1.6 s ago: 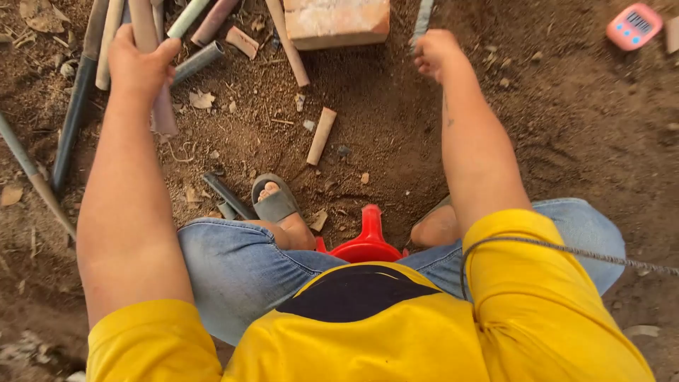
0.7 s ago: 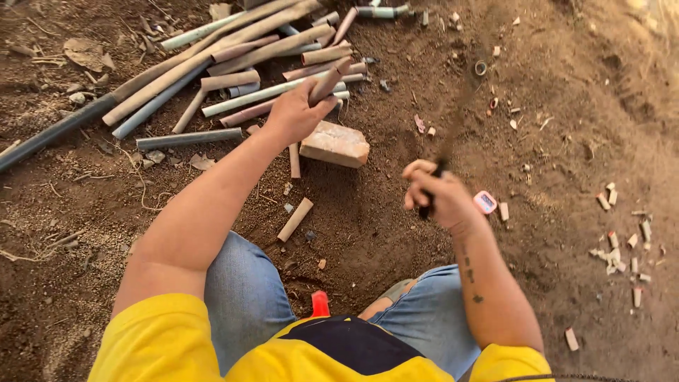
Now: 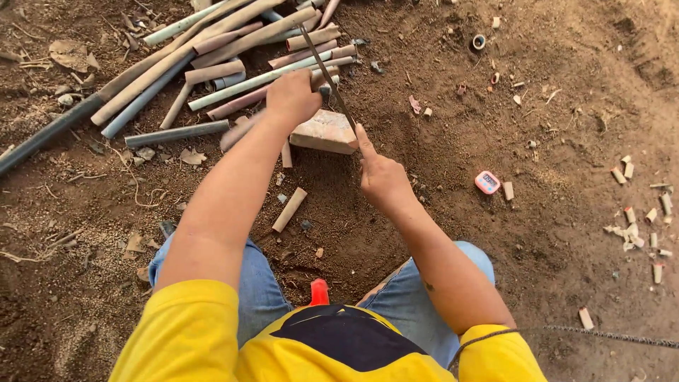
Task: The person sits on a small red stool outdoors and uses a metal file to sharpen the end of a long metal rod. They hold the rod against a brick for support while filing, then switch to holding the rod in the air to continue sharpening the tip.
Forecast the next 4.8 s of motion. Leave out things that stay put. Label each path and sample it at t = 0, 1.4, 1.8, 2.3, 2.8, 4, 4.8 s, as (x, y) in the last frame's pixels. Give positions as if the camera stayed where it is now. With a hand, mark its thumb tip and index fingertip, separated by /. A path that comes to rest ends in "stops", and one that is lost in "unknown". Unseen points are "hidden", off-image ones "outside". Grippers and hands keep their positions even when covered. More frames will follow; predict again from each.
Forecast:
brownish-pink pipe: (255, 125) (304, 88) (306, 92) (323, 97) (321, 101) (305, 85) (323, 102)
long thin metal file with black handle: (333, 88) (335, 112) (337, 117) (349, 123) (353, 126) (346, 123) (355, 124)
left hand: (315, 93)/(308, 90) (307, 112)/(296, 105) (306, 113)/(300, 109) (318, 130)/(311, 120) (324, 127)/(315, 122) (312, 105)/(302, 93) (335, 126)/(325, 119)
right hand: (366, 163)/(358, 126) (385, 193)/(366, 151) (385, 192)/(366, 151) (382, 187)/(371, 147) (379, 185)/(369, 144) (384, 190)/(369, 149) (385, 189)/(373, 147)

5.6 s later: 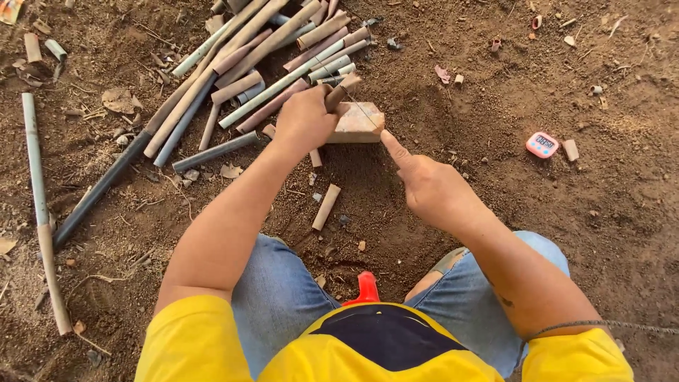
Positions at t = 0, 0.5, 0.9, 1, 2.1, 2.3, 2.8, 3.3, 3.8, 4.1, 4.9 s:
brownish-pink pipe: (335, 95) (330, 95) (317, 92) (312, 87) (308, 93) (323, 93) (318, 93) (306, 94) (295, 88) (326, 102) (320, 104)
left hand: (339, 111)/(333, 102) (338, 115)/(331, 105) (333, 107)/(323, 101) (329, 107)/(322, 101) (323, 110)/(320, 101) (336, 104)/(323, 107) (331, 103)/(328, 105) (322, 101)/(323, 96) (316, 88)/(307, 98) (345, 112)/(333, 109) (339, 114)/(327, 118)
right hand: (406, 169)/(386, 128) (405, 170)/(383, 129) (409, 174)/(386, 134) (408, 174)/(385, 133) (405, 182)/(386, 137) (399, 189)/(383, 140) stops

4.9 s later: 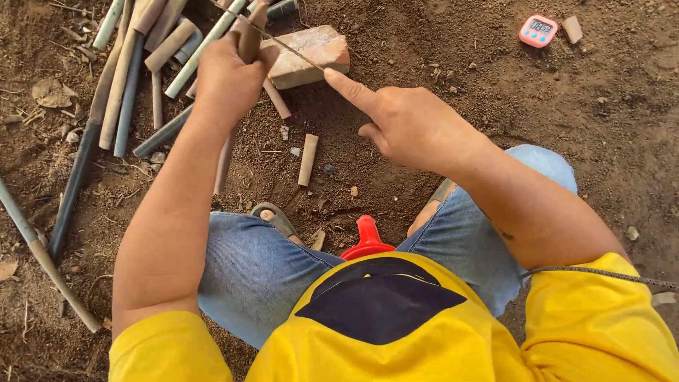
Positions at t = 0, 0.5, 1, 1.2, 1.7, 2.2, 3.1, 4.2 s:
brownish-pink pipe: (249, 42) (251, 41) (246, 42) (213, 39) (200, 42) (229, 44) (233, 44) (226, 45)
left hand: (275, 50)/(265, 58) (278, 50)/(268, 53) (275, 44)/(269, 48) (242, 34)/(240, 39) (239, 17)/(206, 52) (259, 44)/(253, 45) (254, 47)/(248, 44) (247, 45)/(246, 39)

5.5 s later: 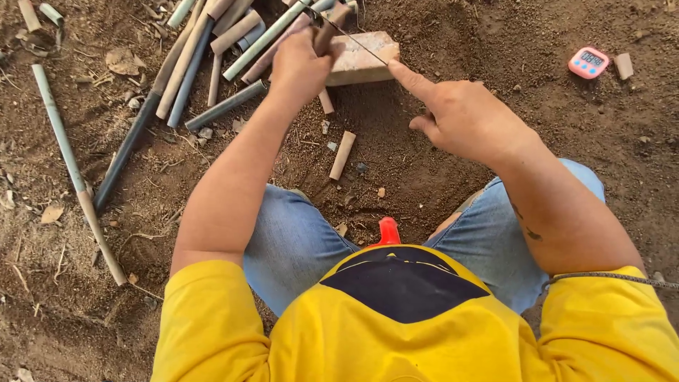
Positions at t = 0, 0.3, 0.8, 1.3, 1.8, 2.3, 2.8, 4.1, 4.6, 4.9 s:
brownish-pink pipe: (324, 38) (313, 33) (329, 38) (332, 42) (329, 41) (325, 42) (307, 36) (306, 40) (301, 86) (295, 121)
long thin metal file with black handle: (356, 42) (361, 37) (365, 41) (366, 42) (365, 44) (364, 48) (360, 44) (359, 46) (392, 42) (404, 41)
left hand: (342, 48)/(335, 54) (331, 40)/(328, 45) (352, 42)/(342, 49) (353, 48)/(341, 52) (349, 51)/(339, 53) (346, 50)/(335, 55) (320, 50)/(317, 34) (333, 39)/(318, 52) (306, 12)/(322, 54) (311, 12)/(320, 49)
right hand: (417, 124)/(392, 63) (425, 123)/(400, 56) (425, 126)/(399, 62) (425, 125)/(401, 62) (420, 126)/(398, 61) (420, 129)/(395, 66) (421, 129)/(396, 65) (415, 124)/(396, 57) (438, 74)/(424, 51) (446, 71)/(431, 51)

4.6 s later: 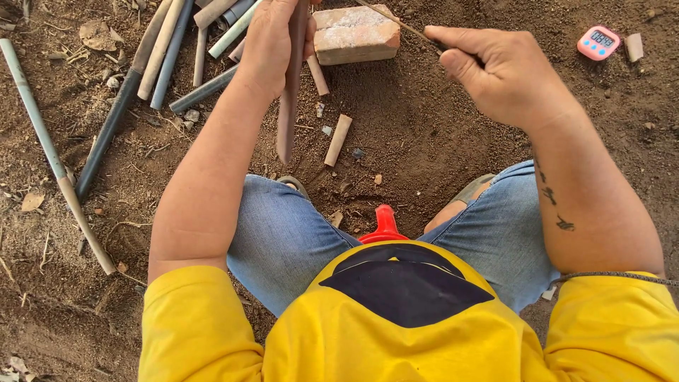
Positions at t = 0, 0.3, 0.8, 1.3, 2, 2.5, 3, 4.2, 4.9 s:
brownish-pink pipe: (293, 69) (286, 108) (285, 120) (291, 121) (307, 27) (278, 22) (268, 22) (326, 39) (302, 31)
long thin metal file with black handle: (395, 20) (408, 19) (394, 17) (390, 19) (361, 37) (333, 38) (336, 40) (351, 37) (348, 41)
left hand: outside/(316, 33) outside/(314, 27) outside/(321, 18) outside/(337, 22) (322, 38)/(310, 42) (302, 26)/(295, 29) (289, 25)/(290, 31) (344, 53)/(332, 54) (314, 43)/(304, 41)
right hand: (445, 58)/(430, 30) (453, 54)/(438, 31) (453, 54)/(437, 33) (443, 58)/(427, 36) (442, 94)/(412, 34) (428, 113)/(383, 63) (441, 115)/(392, 66) (444, 110)/(396, 60) (437, 108)/(394, 64)

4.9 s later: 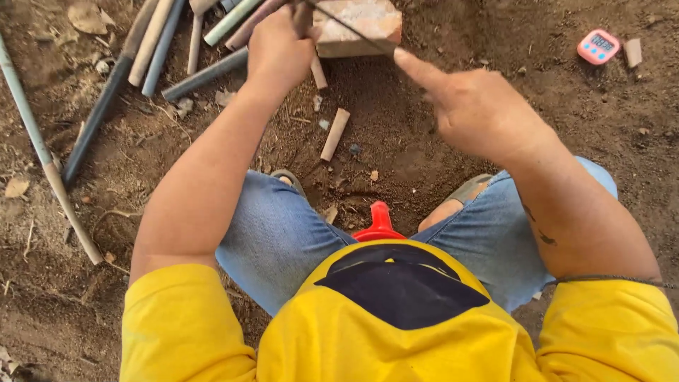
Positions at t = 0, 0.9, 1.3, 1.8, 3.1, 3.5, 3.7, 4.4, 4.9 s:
brownish-pink pipe: (303, 18) (299, 13) outside (326, 0) outside (325, 6) (311, 0) (313, 2) (304, 51)
long thin metal file with black handle: (352, 30) (384, 20) (377, 6) outside outside outside outside outside outside
left hand: (316, 32)/(306, 29) outside/(302, 18) outside (335, 14)/(318, 9) (342, 6)/(322, 13) (336, 10)/(318, 19) (329, 4)/(311, 8) (332, 8)/(312, 5) outside/(319, 2)
right hand: (440, 103)/(398, 56) (444, 78)/(422, 29) (443, 72)/(429, 21) (434, 87)/(408, 36) (443, 84)/(416, 36) (444, 84)/(415, 37) (451, 84)/(423, 36) (453, 82)/(422, 37) (449, 74)/(423, 26)

